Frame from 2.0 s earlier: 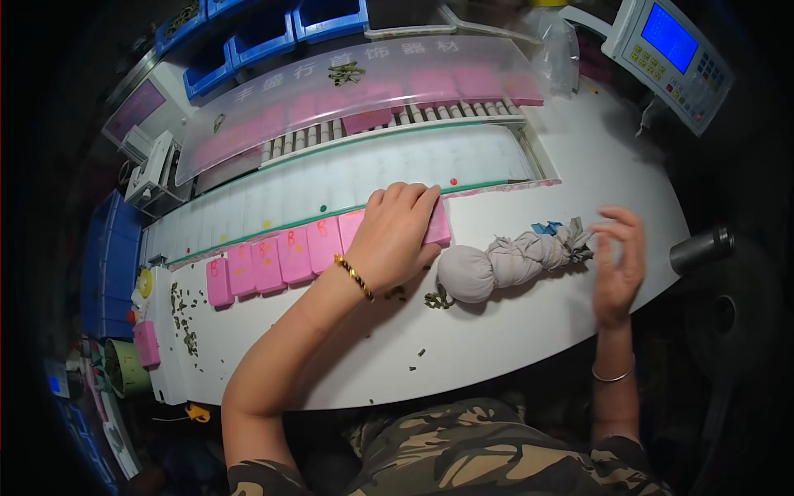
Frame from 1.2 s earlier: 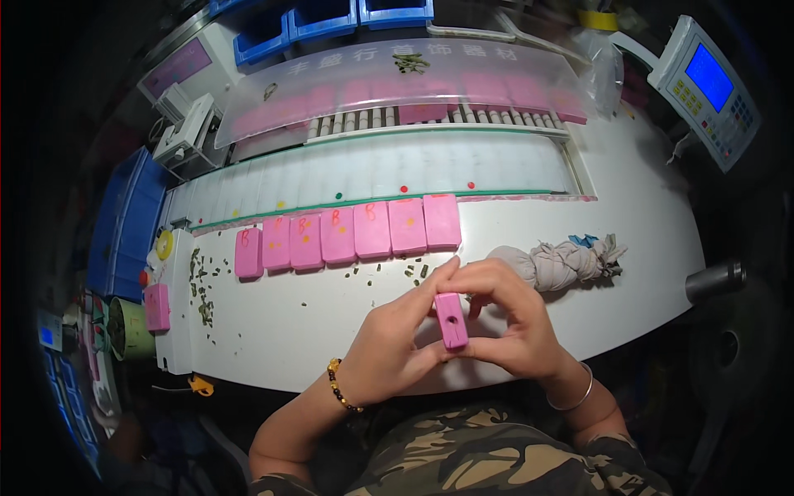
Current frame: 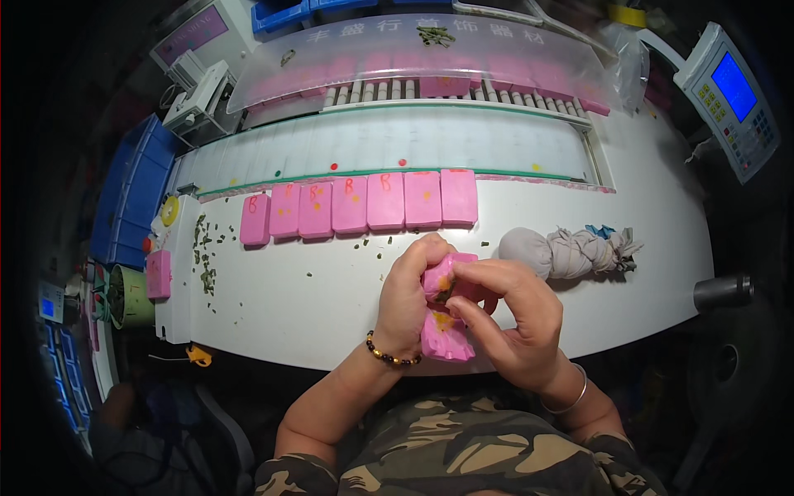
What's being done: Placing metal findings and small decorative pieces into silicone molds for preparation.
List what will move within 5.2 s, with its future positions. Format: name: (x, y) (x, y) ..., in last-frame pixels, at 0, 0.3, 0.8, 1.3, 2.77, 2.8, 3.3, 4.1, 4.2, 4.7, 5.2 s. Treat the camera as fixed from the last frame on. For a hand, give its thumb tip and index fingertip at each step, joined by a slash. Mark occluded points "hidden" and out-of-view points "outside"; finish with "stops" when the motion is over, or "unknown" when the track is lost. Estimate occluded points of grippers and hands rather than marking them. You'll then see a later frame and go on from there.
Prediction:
pink silicone mold: (447, 308) (438, 292) (447, 339) (455, 297) (439, 282) (437, 279) (399, 227) (441, 268) (403, 182) (315, 130) (239, 141)
pink silicone mold: (459, 197) (459, 197) (459, 197) (459, 197) (459, 197) (459, 197) (459, 197) (459, 197) (459, 197) (476, 203) (466, 273)
knotted gray cloth powder pouch: (566, 254) (566, 254) (566, 254) (566, 254) (547, 282) (552, 270) (597, 262) (594, 248) stops
small dark green wax casting: (445, 291) (459, 299) (478, 289) (479, 278) hidden hidden (502, 265) stops
left hand: (431, 239)/(443, 262) (412, 223)/(432, 246) (471, 302)/(473, 301) (453, 267)/(452, 260) (430, 212)/(453, 210) (428, 212)/(451, 209) (383, 177)/(404, 191) (436, 305)/(444, 253) (408, 220)/(396, 193) (350, 131)/(325, 121) (474, 321)/(488, 220)
right hand: (461, 302)/(464, 270) (473, 310)/(480, 285) (490, 314)/(490, 306) (491, 296)/(490, 288) (524, 301)/(492, 267) (522, 301)/(495, 264) (576, 254)/(556, 217) (475, 285)/(461, 237) (473, 244)/(468, 176) (477, 230)/(475, 162) (457, 314)/(472, 241)

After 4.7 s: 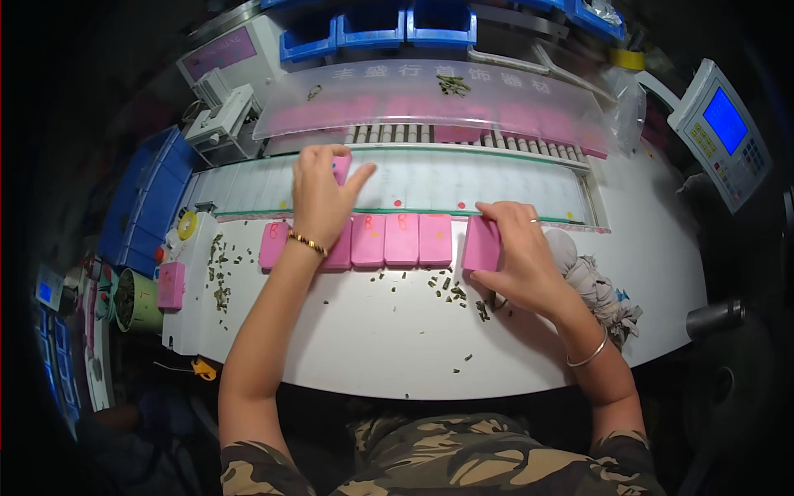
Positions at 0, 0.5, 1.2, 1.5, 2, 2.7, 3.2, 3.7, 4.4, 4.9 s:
pink silicone mold: (339, 169) (287, 178) (287, 178) (287, 178) (287, 178) (287, 178) (287, 178) (287, 178) (287, 178) hidden
pink silicone mold: (483, 244) (475, 307) (491, 288) (489, 313) (460, 323) (459, 361) (465, 348) (453, 349) (454, 356) (410, 327)
small dark green wax casting: hidden hidden hidden (503, 298) (465, 311) (490, 296) (486, 305) (489, 304) (493, 302) hidden
left hand: (368, 170)/(344, 158) (479, 351)/(495, 261) (499, 336)/(484, 286) (483, 288)/(489, 277) (442, 261)/(464, 281) (484, 305)/(497, 309) (473, 318)/(473, 314) (467, 310)/(462, 309) (479, 328)/(471, 317) (414, 276)/(414, 287)
right hand: (482, 269)/(483, 207) (464, 344)/(480, 280) (511, 283)/(509, 239) (484, 319)/(477, 262) (479, 312)/(484, 299) (493, 323)/(506, 319) (488, 322)/(495, 317) (508, 287)/(493, 278) (499, 290)/(487, 285) (565, 142)/(563, 120)

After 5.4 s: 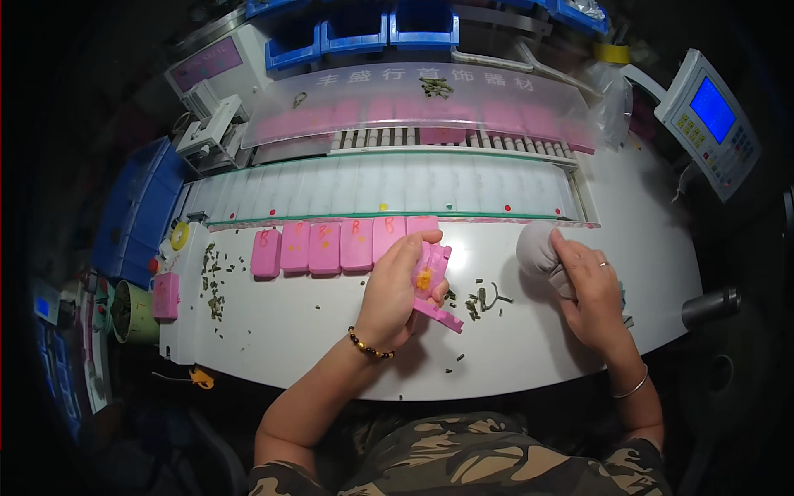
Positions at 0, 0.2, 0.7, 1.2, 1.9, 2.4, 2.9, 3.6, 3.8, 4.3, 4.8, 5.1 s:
pink silicone mold: (433, 288) (445, 292) (451, 318) (428, 284) (443, 286) (319, 172) (273, 183) stops
pink silicone mold: (422, 227) (422, 227) (422, 227) (422, 227) (422, 227) (422, 243) (446, 271) (466, 265) (478, 281) (441, 312) (439, 313) (437, 340)
knotted gray cloth powder pouch: (564, 275) (550, 284) (517, 329) (573, 280) (582, 281) stops
small dark green wax casting: hidden hidden hidden hidden hidden hidden hidden (482, 255) (468, 266) (433, 294) (442, 301) (479, 283)
left hand: (413, 239)/(437, 240) (415, 240)/(433, 235) (431, 266)/(439, 252) (419, 247)/(433, 248) (439, 320)/(443, 273) (333, 178)/(312, 171) (466, 303)/(467, 245) (465, 302)/(447, 250) (481, 313)/(449, 263) (434, 253)/(448, 271) (424, 253)/(436, 268) (438, 266)/(458, 283)
right hand: (562, 291)/(559, 233) (541, 302)/(526, 263) (511, 346)/(471, 328) (562, 287)/(546, 251) (472, 284)/(466, 242) (428, 271)/(419, 208) (453, 330)/(473, 239) (506, 257)/(502, 219) (500, 273)/(481, 239) (452, 327)/(480, 234) (453, 312)/(449, 287) (494, 307)/(486, 300)

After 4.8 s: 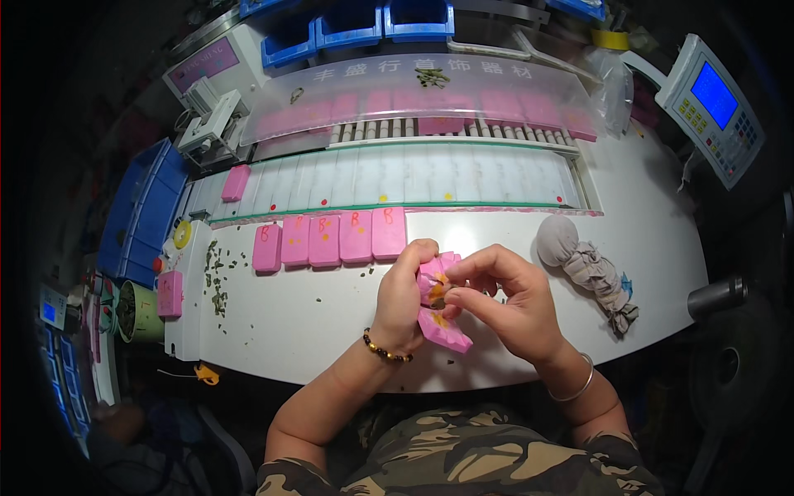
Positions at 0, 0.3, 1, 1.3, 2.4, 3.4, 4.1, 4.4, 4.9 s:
pink silicone mold: (440, 301) (438, 328) (444, 338) (447, 342) (456, 321) (416, 276) (434, 297) (401, 268) (451, 278)
knotted gray cloth powder pouch: (586, 269) (586, 269) (586, 269) (586, 269) (586, 269) (580, 265) (534, 293) (549, 292) (578, 285)
small dark green wax casting: (443, 289) (480, 269) (466, 275) (474, 282) (469, 267) hidden hidden hidden hidden
left hand: (425, 241)/(438, 256) (439, 253)/(459, 270) (460, 287)/(465, 290) (469, 294)/(473, 295) (469, 280)/(473, 268) (412, 230)/(417, 245) (418, 246)/(433, 241) (387, 226)/(395, 229) (456, 282)/(435, 258)
right hand: (454, 300)/(450, 275) (496, 294)/(488, 287) (485, 303)/(493, 297) (482, 310)/(489, 304) (484, 280)/(479, 289) (562, 294)/(557, 223) (518, 298)/(496, 247) (540, 292)/(514, 254) (475, 308)/(471, 258)

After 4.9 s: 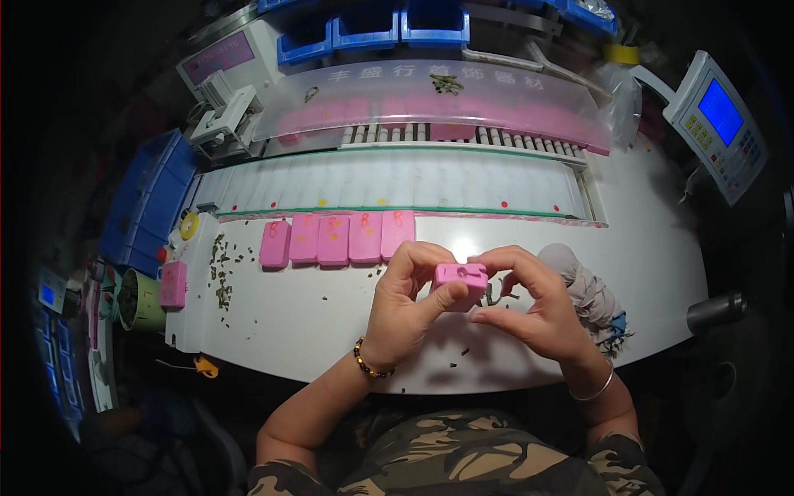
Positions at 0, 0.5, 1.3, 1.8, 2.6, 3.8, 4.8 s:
pink silicone mold: (460, 281) (439, 286) (215, 182) stops
pink silicone mold: (398, 232) (398, 232) (423, 234) (448, 292) (424, 284) (433, 294) (458, 334)
dark green wax ring: hidden hidden hidden hidden (423, 263) (428, 286) (466, 282)
left hand: (461, 287)/(441, 263) (434, 322)/(436, 271) (393, 203)/(405, 204) (460, 339)/(471, 248) (412, 231)/(427, 244) (413, 243)/(413, 242) (469, 297)/(470, 292)
right hand: (479, 314)/(476, 264) (461, 284)/(445, 250) (433, 271)/(438, 200) (443, 328)/(457, 262) (425, 344)/(430, 327) (450, 331)/(449, 320) (475, 310)/(490, 309)

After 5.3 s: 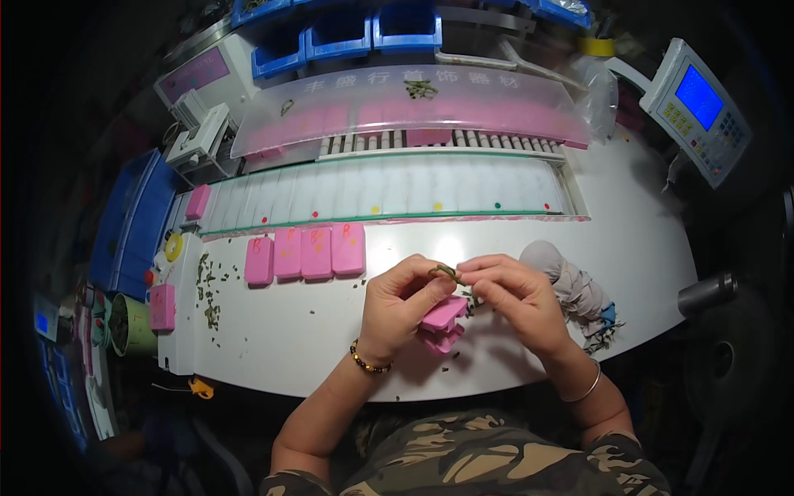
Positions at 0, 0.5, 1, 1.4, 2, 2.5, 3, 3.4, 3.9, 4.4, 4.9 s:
pink silicone mold: (442, 324) (446, 345) (439, 334) (438, 333) (430, 326) (454, 272) (415, 281) (439, 301) (441, 308) (438, 298) (414, 279)
knotted gray cloth powder pouch: (571, 290) (571, 290) (571, 290) (571, 290) (571, 290) (571, 290) (560, 284) (572, 260) (509, 288) (508, 317) (500, 320)
dark green wax ring: (445, 274) (519, 220) (479, 214) (479, 233) hidden hidden hidden hidden hidden hidden hidden
left hand: (448, 285)/(449, 275) (466, 304)/(470, 288) (447, 288)/(453, 276) (446, 286)/(450, 277) (433, 276)/(441, 271) (429, 245)/(466, 248) (391, 214)/(448, 254) (428, 238)/(465, 276) (430, 241)/(461, 264) (420, 263)/(435, 237) (385, 277)/(385, 221)
right hand: (475, 292)/(462, 278) (538, 227)/(538, 235) (500, 221)/(507, 222) (504, 241)/(509, 240) (529, 223)/(517, 196) (479, 303)/(460, 278) (543, 288)/(532, 244) (560, 274)/(560, 221) (506, 301)/(473, 264) (498, 323)/(463, 289) (507, 340)/(481, 284)

